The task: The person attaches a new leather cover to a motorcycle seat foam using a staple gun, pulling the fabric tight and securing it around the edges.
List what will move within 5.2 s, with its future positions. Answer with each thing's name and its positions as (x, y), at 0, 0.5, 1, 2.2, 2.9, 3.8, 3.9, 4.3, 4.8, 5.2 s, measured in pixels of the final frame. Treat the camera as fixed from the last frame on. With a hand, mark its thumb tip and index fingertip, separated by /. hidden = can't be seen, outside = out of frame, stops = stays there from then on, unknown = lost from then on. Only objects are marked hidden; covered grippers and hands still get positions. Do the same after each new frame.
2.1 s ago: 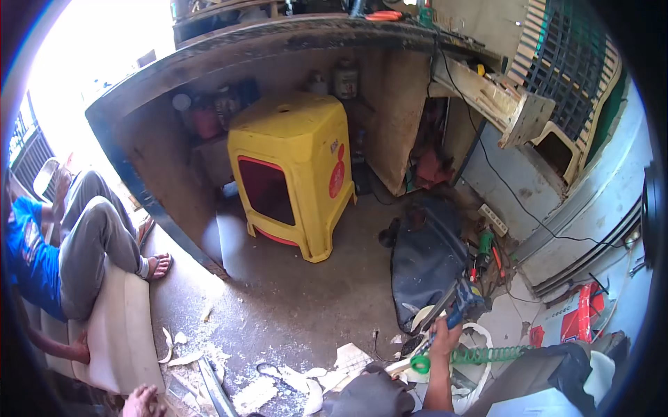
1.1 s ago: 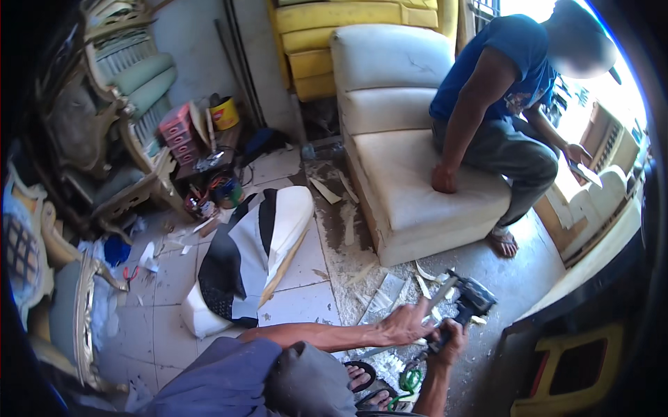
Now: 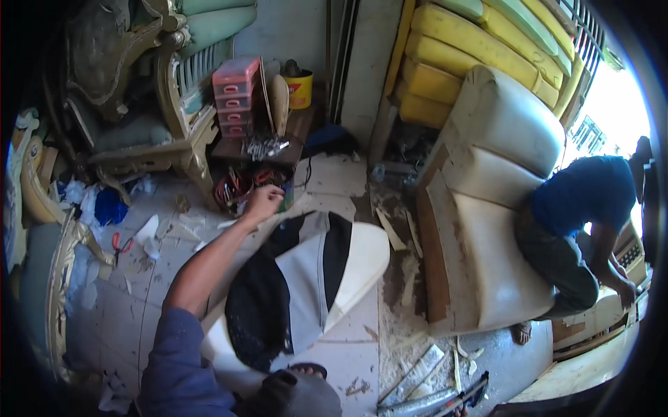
blue pneumatic staple gun: (470, 396) outside outside outside outside outside outside outside outside outside
strip of staples: hidden hidden (380, 266) outside outside hidden hidden hidden hidden hidden
wide flat metal blade: (414, 375) (414, 375) (414, 375) (414, 375) (414, 375) (414, 375) (414, 375) (414, 375) (435, 386) hidden
long narrow metal blade: (423, 403) (423, 403) (423, 403) (423, 403) (423, 403) (423, 403) (423, 403) (425, 409) (428, 416) hidden
left hand: (281, 197)/(281, 192) (258, 155)/(258, 150) (370, 265)/(372, 266) outside outside outside outside outside (413, 407)/(414, 387) outside
right hand: (447, 381)/(444, 380) (438, 396)/(436, 392) outside outside outside outside outside outside outside outside

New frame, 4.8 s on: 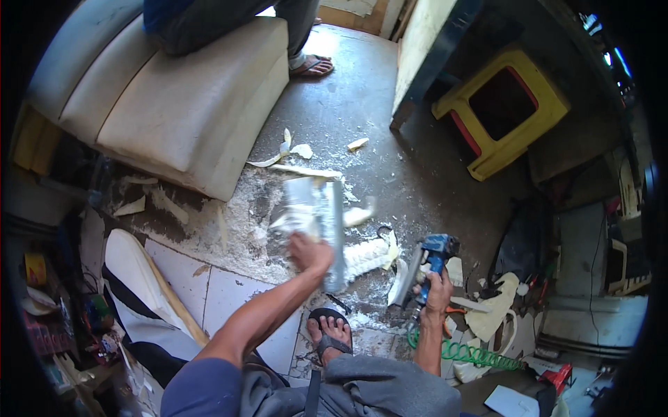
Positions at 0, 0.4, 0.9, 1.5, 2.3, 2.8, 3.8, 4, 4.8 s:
blue pneumatic staple gun: (428, 263) (426, 251) (395, 262) stops
green coiled air hose: (472, 355) (456, 324) hidden hidden hidden hidden (467, 329) stops
white motorcycle seat foam: (146, 287) (146, 287) (146, 287) (170, 316) (195, 332) stops
black and grey leather seat cover: (141, 328) (141, 328) (141, 328) (141, 328) (189, 313) (74, 303) (203, 374) (223, 408) (33, 275)
left hand: (322, 241)/(295, 231) (348, 269)/(349, 256) outside (174, 401)/(172, 397) (189, 348)/(181, 342) unknown
right hand: (429, 272)/(428, 264) (423, 270)/(432, 253) (321, 244)/(319, 228) (197, 315)/(207, 294) (240, 235)/(253, 214) (191, 203)/(181, 167) (248, 331)/(247, 326) (242, 315)/(242, 310) (142, 288)/(136, 273)

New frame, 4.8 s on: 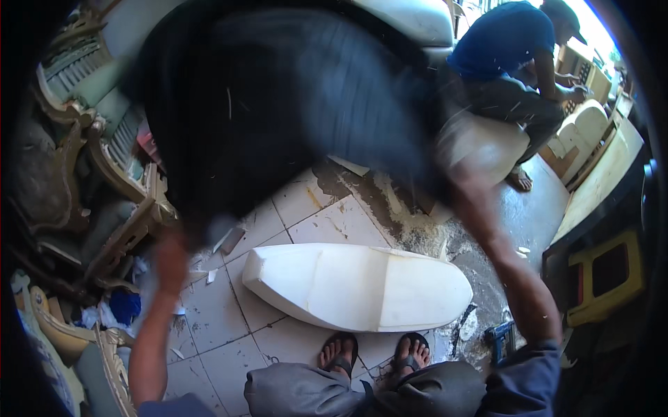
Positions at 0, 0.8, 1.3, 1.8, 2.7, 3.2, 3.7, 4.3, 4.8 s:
white motorcycle seat foam: (357, 287) (357, 287) (357, 287) (357, 287) (383, 301) (367, 303) (308, 262) (331, 278) (359, 266)
black and grey leather seat cover: (292, 104) (362, 354) (382, 290) (431, 299) (441, 288) (424, 291) (333, 254) (328, 275) (350, 263)
left hand: (174, 248)/(178, 243) (202, 326)/(217, 329) (223, 316)/(228, 310) (429, 289)/(441, 287) (455, 267)/(446, 268) (412, 249)/(400, 248) (304, 200)/(301, 216) (288, 247)/(282, 255) (279, 249)/(282, 253)
right hand: (449, 219)/(444, 208) (462, 342)/(455, 341) (494, 279)/(487, 272) (444, 319)/(444, 300) (468, 301)/(462, 302) (438, 326)/(425, 320) (381, 198)/(384, 194) (355, 227)/(365, 229) (387, 223)/(388, 227)

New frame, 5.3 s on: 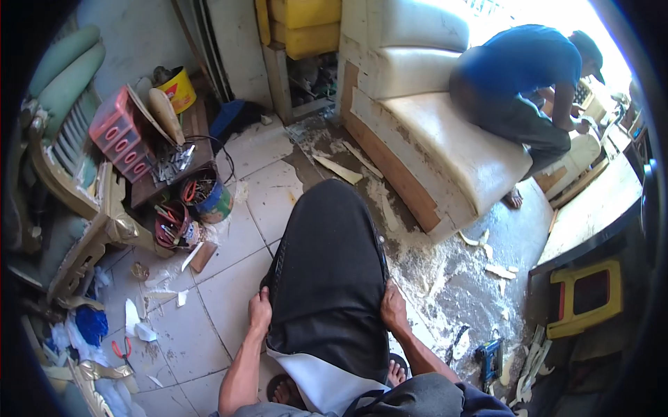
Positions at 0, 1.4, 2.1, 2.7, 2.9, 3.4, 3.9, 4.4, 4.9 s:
white motorcycle seat foam: (329, 292) (335, 277) (333, 288) (330, 301) (330, 297) (336, 284) (335, 287) (289, 309) (309, 297)
black and grey leather seat cover: (329, 292) (334, 280) (331, 290) (329, 302) (328, 298) (333, 289) (332, 294) (289, 310) (302, 295)
left hand: (262, 287)/(264, 292) (313, 191)/(309, 187) (267, 300)/(275, 300) (256, 313)/(260, 318) (260, 305)/(260, 310) (322, 187)/(318, 183) (322, 182)/(309, 194) (211, 200)/(203, 217) (170, 275)/(174, 287)
right hand: (391, 282)/(386, 289) (345, 186)/(340, 188) (385, 289)/(381, 293) (400, 314)/(394, 331) (391, 308)/(389, 323) (328, 187)/(334, 180) (331, 192)/(337, 187) (379, 395)/(384, 392) (423, 296)/(423, 295)

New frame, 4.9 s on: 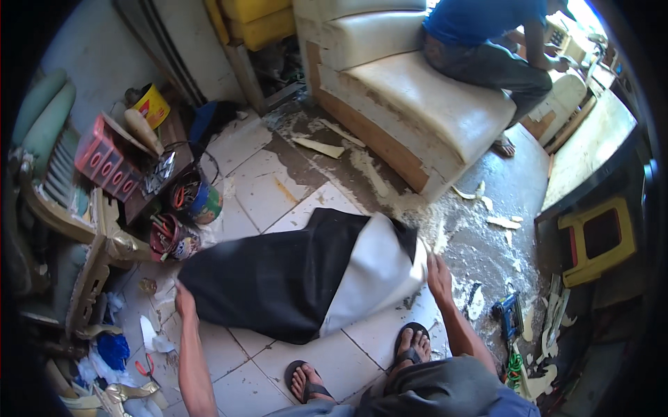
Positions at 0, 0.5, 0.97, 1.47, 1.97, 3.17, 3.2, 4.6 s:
white motorcycle seat foam: (308, 276) (331, 288) (339, 281) (354, 268) stops
black and grey leather seat cover: (303, 276) (318, 297) (341, 282) (348, 281) (346, 295) (352, 266) (351, 265) (359, 258)
left hand: (175, 283)/(182, 294) (217, 365)/(211, 368) (353, 235)/(369, 201) (371, 233)/(372, 221) (348, 237)/(350, 230) (378, 211)/(376, 208) (377, 210)/(375, 207) (393, 190)/(385, 190)
right hand: (425, 257)/(426, 257) (370, 251)/(391, 223) (405, 242)/(399, 233) (399, 246)/(396, 236) (388, 268)/(390, 250) (411, 235)/(411, 229) (412, 235)/(412, 229) (413, 229)/(409, 241)

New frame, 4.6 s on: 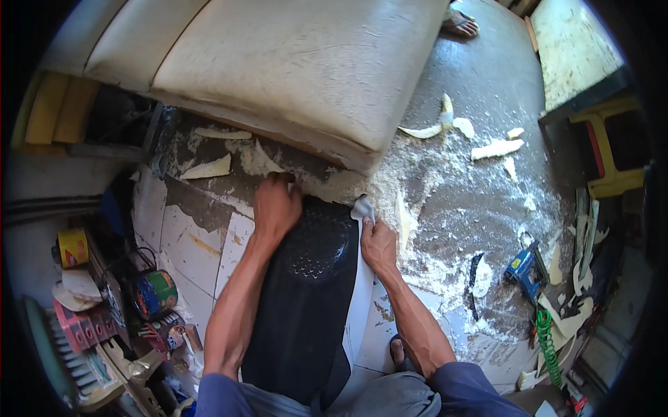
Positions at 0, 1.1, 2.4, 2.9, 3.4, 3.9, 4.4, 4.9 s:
white motorcycle seat foam: (306, 297) (306, 297) (306, 308) (307, 304) (306, 296) (320, 308) (317, 309) (306, 327)
black and grey leather seat cover: (306, 297) (310, 308) (307, 307) (309, 303) (311, 296) (321, 307) (317, 308) (305, 324)
left hand: (309, 188)/(303, 185) (296, 194)/(299, 198) (303, 212)/(295, 212) (288, 219)/(289, 225) (289, 212)/(287, 207) (319, 230)/(311, 209) (325, 226)/(317, 212) (348, 227)/(342, 222)
right hand: (366, 216)/(369, 227) (342, 218)/(340, 215) (345, 213)/(349, 225) (290, 213)/(302, 219) (302, 200)/(311, 195) (317, 195)/(333, 201) (342, 199)/(348, 199) (318, 273)/(314, 262)

